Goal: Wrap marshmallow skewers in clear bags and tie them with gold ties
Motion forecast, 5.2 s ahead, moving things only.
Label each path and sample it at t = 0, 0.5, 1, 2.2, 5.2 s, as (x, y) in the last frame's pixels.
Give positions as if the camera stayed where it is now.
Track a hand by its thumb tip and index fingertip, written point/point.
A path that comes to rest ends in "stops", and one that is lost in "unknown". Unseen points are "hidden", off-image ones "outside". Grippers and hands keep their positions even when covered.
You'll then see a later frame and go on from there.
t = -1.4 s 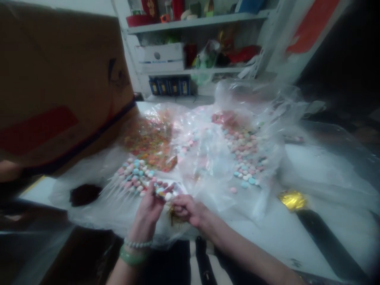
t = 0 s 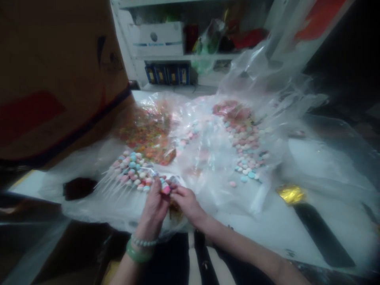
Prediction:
pastel marshmallow skewer with green candy: (166, 188) (164, 188) (167, 185) (159, 181) (170, 192)
clear printed candy bag: (160, 183) (155, 175) (163, 183) (159, 178) (172, 188)
left hand: (158, 176)/(161, 177) (165, 180)/(164, 181) (172, 187)/(173, 184) (167, 192)/(168, 200) (170, 201)/(169, 212)
right hand: (172, 197)/(172, 200) (173, 194)/(171, 198) (175, 193)/(167, 194) (157, 190)/(160, 188) (165, 212)/(163, 196)

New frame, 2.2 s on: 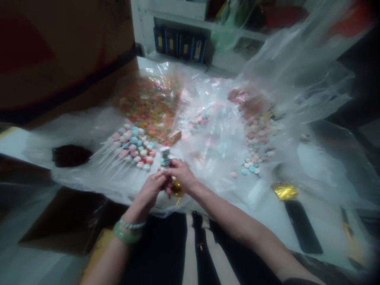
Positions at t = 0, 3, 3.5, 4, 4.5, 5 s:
pastel marshmallow skewer with green candy: (166, 159) (180, 172) (168, 179) (157, 173) (140, 213) (87, 223)
clear printed candy bag: (166, 156) (181, 169) (168, 178) (156, 176) (136, 213) (87, 222)
gold twist tie: hidden (166, 179) (164, 171) (161, 163) hidden hidden
left hand: (170, 172)/(170, 180) (173, 181)/(170, 192) (165, 188)/(157, 192) (153, 157)/(162, 162) (129, 221)/(138, 213) (91, 206)/(91, 204)
right hand: (160, 169)/(162, 167) (168, 191)/(165, 176) (166, 191)/(170, 196) (159, 162)/(164, 166) (149, 210)/(158, 208) (181, 172)/(183, 170)

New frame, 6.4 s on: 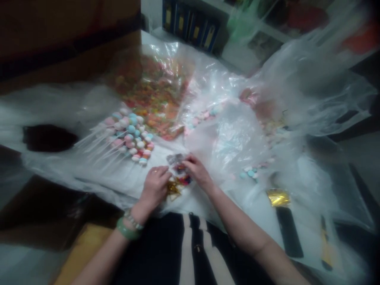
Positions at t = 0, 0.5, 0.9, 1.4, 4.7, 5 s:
marshmallow skewer with orange and red candy: hidden hidden hidden (150, 153) (170, 168) (168, 168)
clear printed candy bag: (176, 163) (159, 168) (93, 175) (92, 186) (155, 165) (155, 168)
left hand: (163, 178)/(172, 177) (162, 174)/(164, 169) (158, 176)/(159, 175) (129, 170)/(127, 176) (163, 164)/(162, 163) (161, 162)/(161, 162)
right hand: (182, 162)/(185, 165) (179, 163)/(181, 155) (157, 168)/(158, 170) (150, 173)/(149, 176) (182, 178)/(181, 182) (180, 178)/(181, 182)

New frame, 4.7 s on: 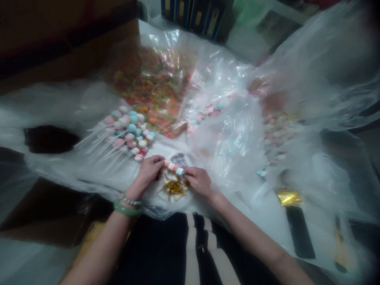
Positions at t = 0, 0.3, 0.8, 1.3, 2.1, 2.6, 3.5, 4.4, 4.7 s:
marshmallow skewer with orange and red candy: (173, 167) (172, 167) (171, 169) (170, 168) (165, 155) (165, 149) (163, 146) (167, 164) (165, 168)
clear printed candy bag: (156, 169) (155, 173) (158, 176) (164, 173) (161, 165) (162, 166) (160, 166) (148, 160) (143, 158)
left hand: (166, 162)/(165, 161) (165, 161)/(164, 161) (165, 162)/(164, 159) (167, 160)/(165, 157) (158, 150)/(161, 150) (164, 155)/(160, 160) (157, 156)/(156, 160) unknown
right hand: (186, 176)/(185, 181) (185, 177)/(185, 181) (182, 180)/(180, 184) (177, 178)/(177, 181) (172, 171)/(174, 173) (170, 168)/(172, 168) (169, 162)/(172, 164) (186, 180)/(178, 181) (186, 184)/(178, 185)

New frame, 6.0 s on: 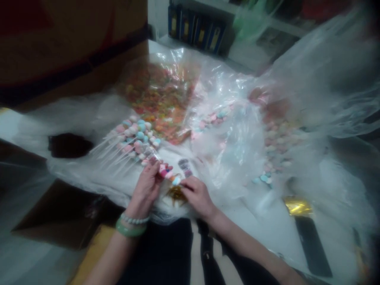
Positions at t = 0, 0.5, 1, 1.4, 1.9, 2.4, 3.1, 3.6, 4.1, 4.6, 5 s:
left hand: (164, 161)/(161, 162) (167, 163)/(167, 167) (160, 162)/(158, 161) (164, 160)/(162, 161) (160, 161)/(160, 163) (159, 157)/(163, 162) (158, 155)/(163, 162) (159, 157)/(164, 161) (157, 153)/(163, 160) (165, 154)/(170, 164) (164, 156)/(170, 163)
right hand: (182, 188)/(179, 189) (180, 190)/(182, 189) (180, 191)/(177, 187) (178, 188)/(181, 188) (179, 190)/(182, 191) (179, 190)/(179, 191) (174, 188)/(177, 189) (178, 188)/(177, 192) (179, 193)/(176, 197) (186, 195)/(188, 192) (189, 193)/(193, 191)

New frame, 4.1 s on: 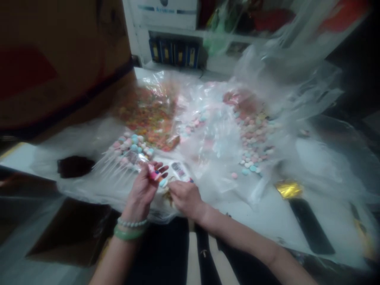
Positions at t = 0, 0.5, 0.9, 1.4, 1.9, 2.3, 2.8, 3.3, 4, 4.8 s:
marshmallow skewer with orange and red candy: (158, 178) (164, 175) (166, 175) (166, 176) (164, 177) (165, 177) (160, 181) (163, 179) (163, 181) (167, 178)
clear printed candy bag: (147, 167) (152, 168) (153, 168) (152, 169) (149, 171) (149, 168) (145, 169) (143, 168) (152, 169) (156, 172)
left hand: (148, 159)/(154, 164) (154, 159)/(159, 166) (154, 161)/(160, 166) (157, 163)/(159, 170) (154, 166)/(157, 170) (156, 165)/(160, 168) (150, 165)/(151, 165) (153, 164)/(152, 167) (157, 164)/(156, 167) (160, 168)/(161, 171)
right hand: (172, 192)/(170, 196) (174, 189)/(177, 188) (177, 188)/(182, 187) (179, 187)/(183, 184) (177, 189)/(182, 186) (177, 191)/(179, 190) (174, 195)/(173, 196) (174, 190)/(175, 191) (175, 193)/(174, 197) (175, 190)/(177, 189)

